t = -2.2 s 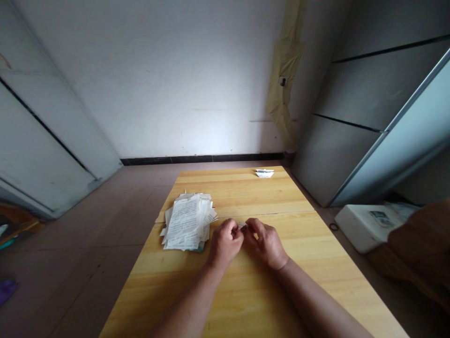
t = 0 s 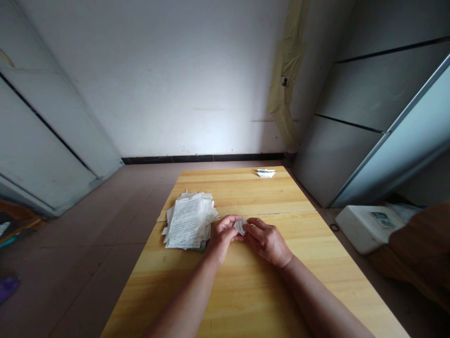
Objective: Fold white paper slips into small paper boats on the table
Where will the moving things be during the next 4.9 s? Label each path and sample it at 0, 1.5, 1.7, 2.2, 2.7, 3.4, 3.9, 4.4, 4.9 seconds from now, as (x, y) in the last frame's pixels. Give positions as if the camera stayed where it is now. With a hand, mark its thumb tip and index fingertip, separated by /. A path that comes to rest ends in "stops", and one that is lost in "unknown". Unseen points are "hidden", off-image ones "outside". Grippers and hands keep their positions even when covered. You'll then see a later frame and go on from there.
small folded white paper slip: (240, 226) (245, 226) (245, 226) (243, 225) (245, 234) (244, 232) stops
left hand: (239, 230)/(242, 220) (247, 236)/(243, 212) (247, 235)/(243, 212) (243, 232)/(242, 212) (236, 234)/(244, 216) (240, 234)/(242, 239) (241, 234)/(242, 238) (241, 234)/(241, 238) (234, 230)/(237, 230)
right hand: (248, 233)/(240, 229) (249, 232)/(248, 231) (248, 233)/(249, 234) (248, 230)/(249, 230) (252, 231)/(248, 231) (257, 242)/(247, 238) (252, 238)/(245, 234) (250, 236)/(245, 233) (249, 234)/(248, 237)

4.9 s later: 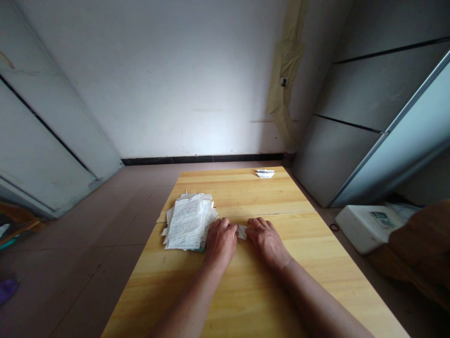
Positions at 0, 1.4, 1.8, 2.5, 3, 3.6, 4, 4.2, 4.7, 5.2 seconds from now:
right hand: (249, 234)/(247, 237) (245, 233)/(241, 231) (245, 232)/(241, 231) (245, 232)/(240, 230) (244, 231)/(240, 232) (243, 232)/(243, 236) (243, 233)/(242, 234) stops

